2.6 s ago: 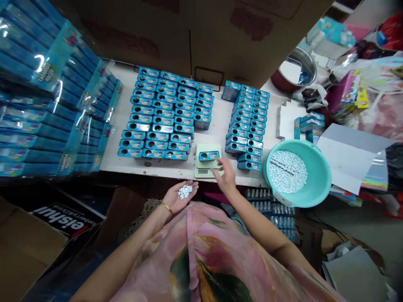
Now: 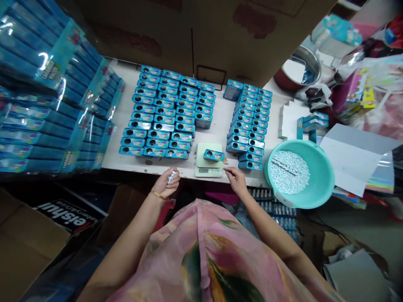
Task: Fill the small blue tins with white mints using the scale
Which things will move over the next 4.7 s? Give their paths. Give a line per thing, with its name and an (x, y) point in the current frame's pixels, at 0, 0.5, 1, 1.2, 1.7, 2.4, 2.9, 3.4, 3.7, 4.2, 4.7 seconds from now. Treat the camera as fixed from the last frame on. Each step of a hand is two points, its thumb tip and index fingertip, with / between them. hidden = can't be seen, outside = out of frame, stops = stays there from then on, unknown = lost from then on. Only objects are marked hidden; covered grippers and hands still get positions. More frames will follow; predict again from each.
small blue tin: (214, 155) (214, 155) (214, 155) (214, 155) (214, 155) (202, 125) stops
small blue tin: (234, 88) (234, 88) (234, 88) (234, 88) (234, 88) (234, 88) (234, 89) (226, 95) (212, 144) (216, 159) (216, 159)
handful of white mints: (172, 177) (181, 177) (168, 182) (189, 176) hidden hidden hidden hidden hidden hidden hidden
left hand: (174, 170)/(175, 170) (184, 170)/(184, 170) (170, 176)/(172, 176) (194, 168)/(196, 169) (273, 162)/(278, 167) (154, 197)/(156, 191) unknown
right hand: (227, 172)/(224, 170) (210, 186)/(205, 184) (185, 165)/(185, 166) (209, 172)/(205, 170) (291, 189)/(290, 180) (207, 132)/(203, 125) (230, 85)/(232, 83) (230, 102)/(227, 93) (220, 148)/(212, 138) (226, 164)/(226, 157) (228, 181)/(226, 170)

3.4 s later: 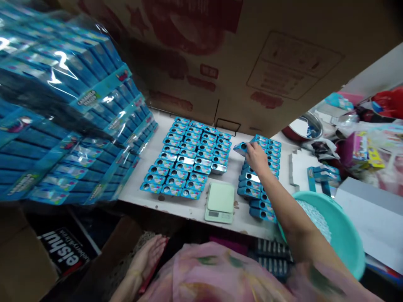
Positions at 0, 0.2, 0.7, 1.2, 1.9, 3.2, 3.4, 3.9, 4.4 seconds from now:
small blue tin: (242, 148) (228, 191) (228, 204) (228, 204) (228, 204) (229, 214) (232, 214) (237, 215) (233, 208)
handful of white mints: hidden hidden hidden hidden hidden hidden (214, 215) (218, 217) (205, 215)
right hand: (246, 154)/(244, 147) (235, 196)/(229, 186) (240, 212)/(239, 203) (240, 231)/(238, 217) unknown

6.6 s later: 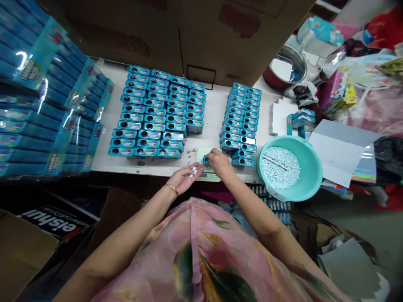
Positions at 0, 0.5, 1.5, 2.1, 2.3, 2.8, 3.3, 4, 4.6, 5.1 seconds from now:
small blue tin: (210, 160) (210, 160) (210, 160) (210, 160) (210, 160) (210, 160) (212, 160) (195, 132) stops
small blue tin: (231, 145) (231, 145) (231, 145) (231, 145) (231, 145) (231, 145) (231, 145) (231, 145) (215, 156) (210, 160)
handful of white mints: (193, 172) (176, 185) (182, 186) (189, 191) (186, 197) (186, 185) (166, 189) (161, 189) (178, 183) (176, 185)
left hand: (195, 172)/(198, 163) (179, 182)/(182, 174) (185, 184)/(188, 177) (190, 187)/(196, 176) (188, 196)/(196, 185) (186, 186)/(192, 177) (166, 189)/(170, 179) (161, 188)/(165, 178) (179, 183)/(184, 173) (177, 182)/(182, 175)
right hand: (209, 158)/(206, 158) (217, 183)/(214, 182) (208, 174)/(206, 174) (194, 190)/(190, 186) (190, 197)/(189, 195) (212, 161)/(209, 159) (215, 169)/(214, 155) (211, 141)/(209, 134) (219, 160)/(214, 158) (227, 166)/(228, 157)

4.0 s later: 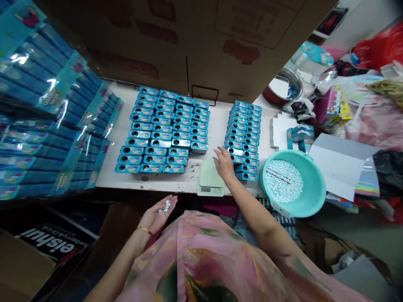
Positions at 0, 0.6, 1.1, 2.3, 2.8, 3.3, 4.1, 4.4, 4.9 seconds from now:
small blue tin: (235, 159) (220, 172) (215, 176) stops
handful of white mints: (166, 206) (184, 201) (181, 203) (196, 185) (200, 181) (204, 177) (186, 199) (188, 212) (186, 213)
left hand: (167, 206)/(170, 194) (185, 201)/(189, 190) (182, 199)/(187, 191) (193, 177)/(201, 174) (203, 170)/(209, 170) (207, 169)/(211, 169) (187, 193)/(191, 187) (191, 202)/(195, 202) (191, 205)/(195, 204)
right hand: (216, 157)/(214, 150) (224, 176)/(219, 174) (232, 182)/(233, 173) (216, 184)/(209, 176) (212, 190)/(202, 186) (218, 186)/(208, 182) (220, 192)/(219, 182) (191, 215)/(189, 211) (190, 219)/(190, 219)

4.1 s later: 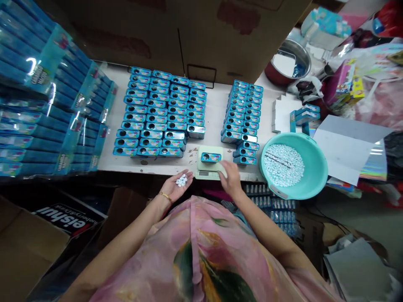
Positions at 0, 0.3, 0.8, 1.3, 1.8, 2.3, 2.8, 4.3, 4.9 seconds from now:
handful of white mints: (182, 180) (184, 193) (183, 194) (185, 185) (182, 187) (179, 189) (187, 180) (169, 182) (173, 189)
left hand: (184, 175)/(187, 169) (188, 183)/(191, 183) (188, 186)/(191, 185) (188, 179)/(193, 175) (184, 181)/(189, 176) (181, 184)/(185, 179) (190, 173)/(192, 169) (170, 176)/(176, 169) (174, 184)/(180, 177)
right hand: (215, 174)/(215, 164) (187, 195)/(186, 192) (187, 199)/(187, 199) (210, 158)/(205, 156) (207, 178)/(200, 177) (213, 178)/(209, 177) (193, 180)/(186, 175) (216, 160)/(208, 157) (229, 165)/(228, 157)

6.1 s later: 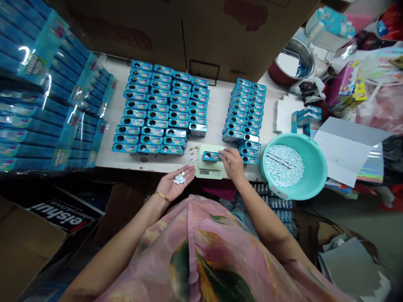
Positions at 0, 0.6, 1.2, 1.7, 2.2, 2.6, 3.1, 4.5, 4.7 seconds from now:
small blue tin: (212, 156) (212, 157) (193, 138) (195, 135) stops
small blue tin: (249, 160) (249, 160) (249, 160) (246, 160) (225, 157) stops
handful of white mints: (179, 178) (165, 186) (169, 184) (181, 179) (193, 175) (189, 183) (192, 192) (195, 193) (197, 191)
left hand: (181, 173)/(187, 165) (167, 181)/(171, 172) (173, 177)/(178, 172) (208, 165)/(210, 161) (195, 169)/(198, 165) (192, 174)/(200, 173) (196, 183)/(198, 184) (199, 180)/(209, 178) (201, 179)/(208, 180)
right hand: (220, 155)/(217, 152) (215, 163)/(216, 150) (197, 141)/(194, 132) (247, 165)/(244, 159) (230, 162)/(224, 159) (196, 186)/(192, 179) (195, 193)/(194, 190) (199, 192)/(195, 189) (200, 189)/(197, 187)

